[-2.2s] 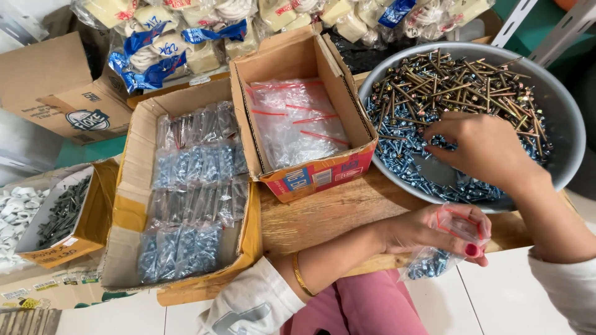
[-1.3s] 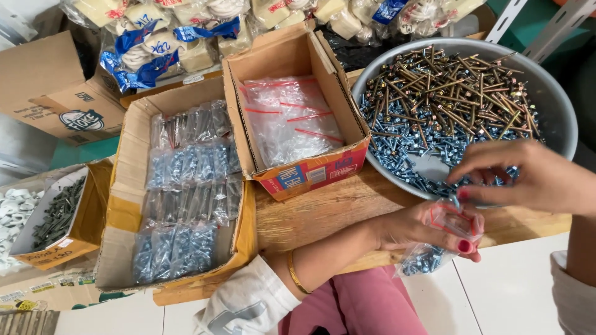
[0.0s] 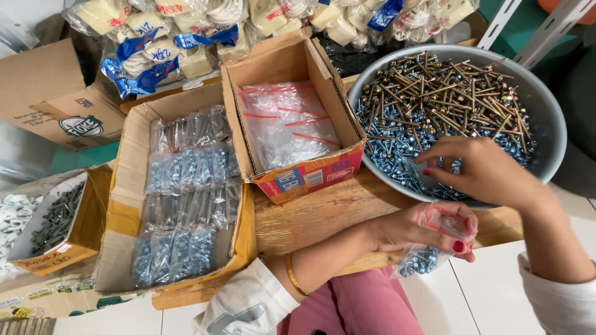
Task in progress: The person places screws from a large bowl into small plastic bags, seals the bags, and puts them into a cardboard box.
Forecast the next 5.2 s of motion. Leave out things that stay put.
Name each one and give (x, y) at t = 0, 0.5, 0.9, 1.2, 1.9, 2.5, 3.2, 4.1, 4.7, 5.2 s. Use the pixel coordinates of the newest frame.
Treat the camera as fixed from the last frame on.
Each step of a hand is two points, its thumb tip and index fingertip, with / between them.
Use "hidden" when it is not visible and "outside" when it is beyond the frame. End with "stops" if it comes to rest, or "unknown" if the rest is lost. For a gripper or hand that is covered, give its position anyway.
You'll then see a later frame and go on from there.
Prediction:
pinch of small blue screws: hidden hidden hidden hidden hidden (449, 174) (488, 177) hidden hidden hidden
right hand: (426, 171)/(415, 167) (437, 173)/(428, 171) (458, 204)/(442, 205) (420, 178)/(419, 175) (445, 219)/(435, 217) (451, 177)/(450, 173) (463, 179)/(454, 177) (460, 206)/(440, 196) (442, 163)/(438, 154) (478, 229)/(458, 232)

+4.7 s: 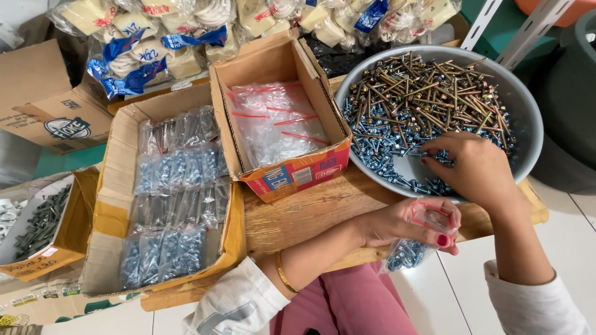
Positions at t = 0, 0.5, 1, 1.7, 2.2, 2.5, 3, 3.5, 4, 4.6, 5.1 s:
clear zip bag of blue screws: (419, 236) (419, 236) (419, 235) (418, 236) (418, 238) (416, 236) (376, 222) (320, 232) (321, 219) (325, 241) (330, 243)
pinch of small blue screws: hidden hidden (438, 155) (434, 213) hidden hidden hidden hidden hidden hidden hidden
left hand: (444, 242)/(456, 227) (444, 243)/(457, 230) (445, 242)/(456, 226) (448, 244)/(457, 231) (445, 242)/(458, 232) (441, 237)/(452, 232) (395, 247)/(410, 199) (324, 254)/(311, 223) (318, 248)/(306, 227) (310, 249)/(318, 237) (321, 245)/(324, 233)
right hand: (428, 159)/(425, 150) (462, 220)/(443, 224) (424, 161)/(416, 153) (437, 219)/(434, 221) (457, 236)/(433, 224) (449, 222)/(445, 228) (403, 228)/(395, 218) (332, 235)/(335, 194) (338, 223)/(337, 230) (349, 227)/(347, 225) (359, 225)/(357, 220)

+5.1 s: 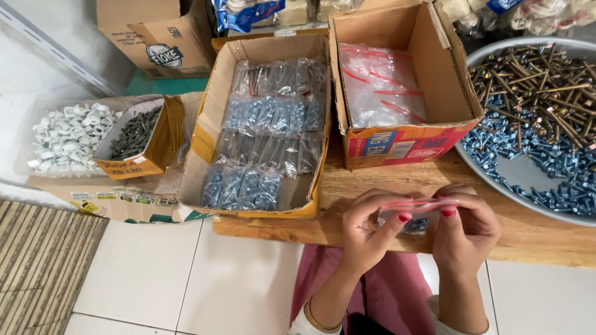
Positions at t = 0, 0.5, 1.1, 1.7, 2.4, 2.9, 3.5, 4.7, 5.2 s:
clear zip bag of blue screws: (412, 215) (412, 221) (413, 222) (414, 226) (416, 223) (411, 216) (424, 209) (420, 212) (421, 213)
left hand: (408, 213)/(410, 203) (392, 214)/(403, 209) (408, 218)/(406, 209) (411, 218)/(408, 218) (395, 212)/(408, 219) (374, 198)/(403, 196) (404, 210)/(402, 203) (408, 214)/(410, 211) (409, 214)/(410, 209)
right hand: (448, 206)/(442, 202) (448, 220)/(442, 215) (431, 220)/(426, 217) (422, 219)/(421, 217) (454, 223)/(431, 215) (391, 212)/(382, 209) (433, 205)/(424, 216) (434, 207)/(425, 230) (431, 206)/(425, 233)

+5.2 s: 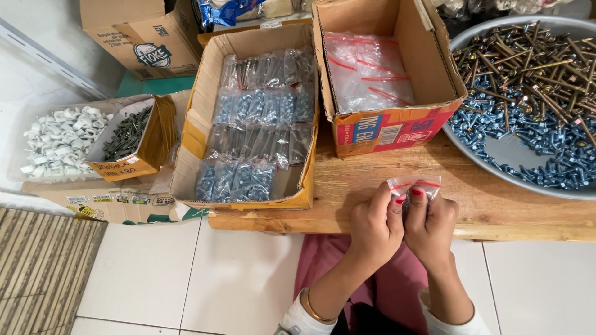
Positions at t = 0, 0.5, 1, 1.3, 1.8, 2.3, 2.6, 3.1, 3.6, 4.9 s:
clear zip bag of blue screws: (412, 196) (413, 198) (410, 197) (410, 197) (414, 205) (415, 198) (416, 204) (405, 239) (404, 239) (410, 220)
left hand: (400, 197)/(401, 193) (406, 196)/(402, 204) (405, 193)/(402, 203) (405, 193)/(402, 203) (408, 191)/(402, 205) (395, 184)/(406, 193) (397, 199)/(410, 197) (386, 241)/(401, 230) (412, 279)/(399, 229) (391, 234)/(394, 229)
right hand: (421, 189)/(418, 216) (416, 189)/(419, 223) (414, 188)/(416, 220) (414, 187)/(415, 220) (424, 185)/(413, 215) (427, 183)/(422, 183) (434, 203)/(425, 203) (417, 242)/(416, 228) (418, 241)/(425, 240) (431, 230)/(421, 219)

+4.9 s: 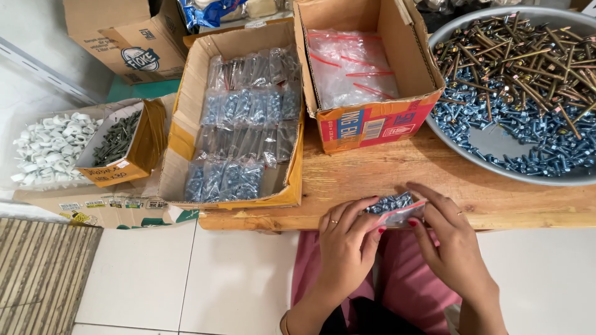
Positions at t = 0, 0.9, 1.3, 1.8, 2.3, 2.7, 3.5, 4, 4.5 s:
clear zip bag of blue screws: (396, 210) (401, 226) (398, 221) (397, 222) (398, 206) (398, 206) (401, 200) (380, 207) (266, 187)
left hand: (378, 225)/(381, 220) (391, 233)/(386, 215) (384, 211)/(389, 215) (375, 212)/(388, 219) (372, 214)/(387, 214) (383, 218)/(391, 213) (393, 211)/(395, 192) (373, 221)/(376, 202) (253, 201)/(251, 184)
right hand: (417, 220)/(407, 209) (398, 240)/(395, 215) (398, 223)/(402, 210) (405, 218)/(406, 213) (413, 224)/(405, 210) (417, 222)/(408, 215) (411, 211)/(408, 187) (382, 228)/(375, 201) (306, 176)/(272, 179)

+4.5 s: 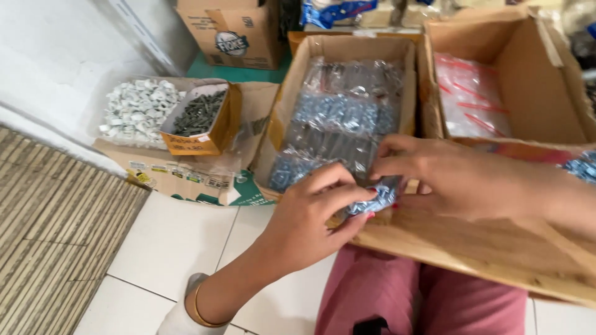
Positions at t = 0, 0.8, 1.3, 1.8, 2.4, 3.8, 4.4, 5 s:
clear zip bag of blue screws: (374, 198) (369, 180) (362, 193) (358, 192) (367, 182) hidden hidden hidden
empty clear zip bag with red strip: hidden hidden hidden hidden hidden (455, 88) (479, 105) (551, 69)
left hand: (368, 210)/(372, 193) (356, 182)/(366, 182) (360, 216)/(361, 202) (334, 185)/(323, 188) (370, 204)/(350, 213) (488, 125)/(466, 107) (485, 92)/(475, 86) (584, 50)/outside
right hand: (411, 197)/(372, 191) (366, 159)/(362, 172) (366, 170)/(360, 172) (368, 166)/(359, 177) (367, 163)/(358, 175) (481, 131)/(479, 117) (495, 98)/(487, 76) outside

